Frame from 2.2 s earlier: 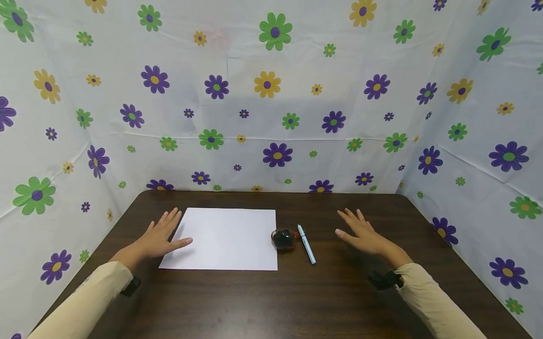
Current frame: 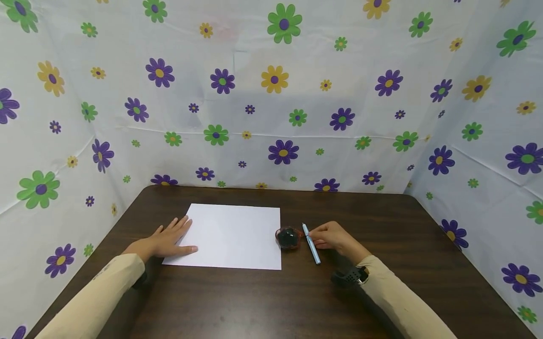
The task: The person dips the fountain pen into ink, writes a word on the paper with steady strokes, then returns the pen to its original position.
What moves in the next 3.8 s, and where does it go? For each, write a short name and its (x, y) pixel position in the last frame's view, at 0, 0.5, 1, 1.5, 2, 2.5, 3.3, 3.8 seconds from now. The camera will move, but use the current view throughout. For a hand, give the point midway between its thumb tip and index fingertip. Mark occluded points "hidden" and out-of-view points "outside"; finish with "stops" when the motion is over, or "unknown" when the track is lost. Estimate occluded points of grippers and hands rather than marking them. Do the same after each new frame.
light blue fountain pen: (311, 244) (311, 244) (312, 239) (312, 234) (318, 224) (324, 222) (316, 226) (308, 225)
right hand: (309, 238) (309, 239) (309, 233) (307, 222) (309, 221) (311, 223) (301, 232) (296, 235)

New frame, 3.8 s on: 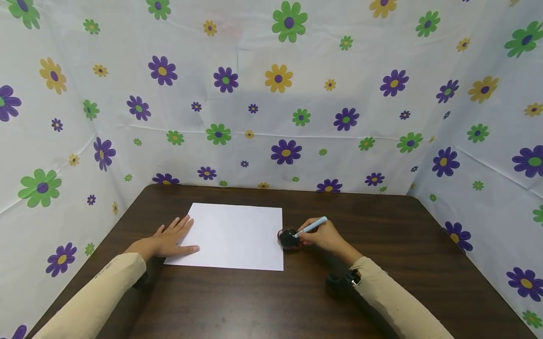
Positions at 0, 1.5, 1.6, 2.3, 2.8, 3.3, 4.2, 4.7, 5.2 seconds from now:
light blue fountain pen: (311, 226) (310, 231) (308, 231) (313, 228) (307, 229) (309, 228) (268, 213) (251, 217) (248, 219)
right hand: (299, 236) (297, 242) (295, 241) (300, 238) (295, 239) (295, 237) (253, 218) (237, 224) (235, 226)

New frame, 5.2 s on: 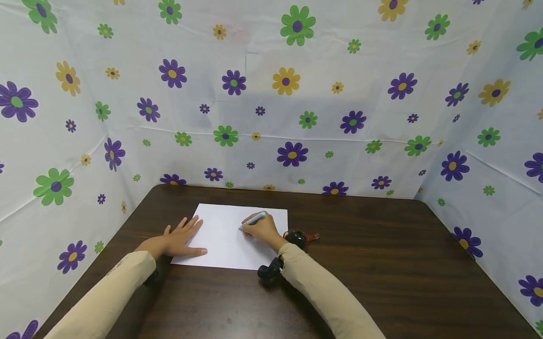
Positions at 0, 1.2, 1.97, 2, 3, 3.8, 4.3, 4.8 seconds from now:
light blue fountain pen: (254, 220) (257, 221) (268, 221) (267, 221) (269, 221) (261, 218) (261, 220) (262, 224)
right hand: (241, 227) (246, 229) (257, 230) (257, 230) (258, 230) (251, 222) (250, 224) (249, 229)

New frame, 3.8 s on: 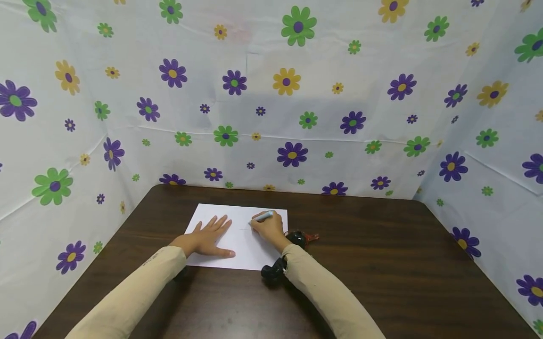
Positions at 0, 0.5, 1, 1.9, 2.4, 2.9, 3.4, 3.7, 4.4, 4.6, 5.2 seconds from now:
light blue fountain pen: (261, 218) (262, 220) (262, 225) (256, 235) (256, 235) (263, 228) (261, 229) (262, 230) (269, 236) stops
right hand: (251, 222) (250, 224) (250, 229) (243, 241) (242, 240) (250, 233) (249, 234) (250, 236) (259, 243) stops

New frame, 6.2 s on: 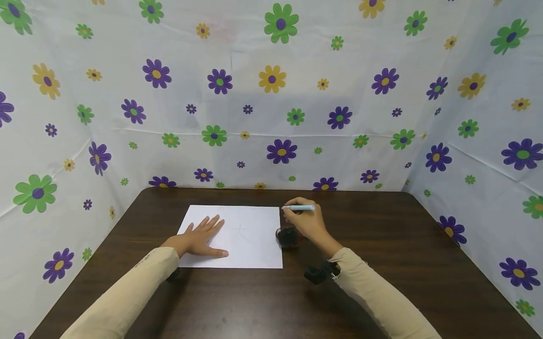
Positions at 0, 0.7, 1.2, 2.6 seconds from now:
light blue fountain pen: (299, 208) (331, 223) (328, 227) (312, 243)
right hand: (284, 210) (322, 216) (324, 215) (308, 238)

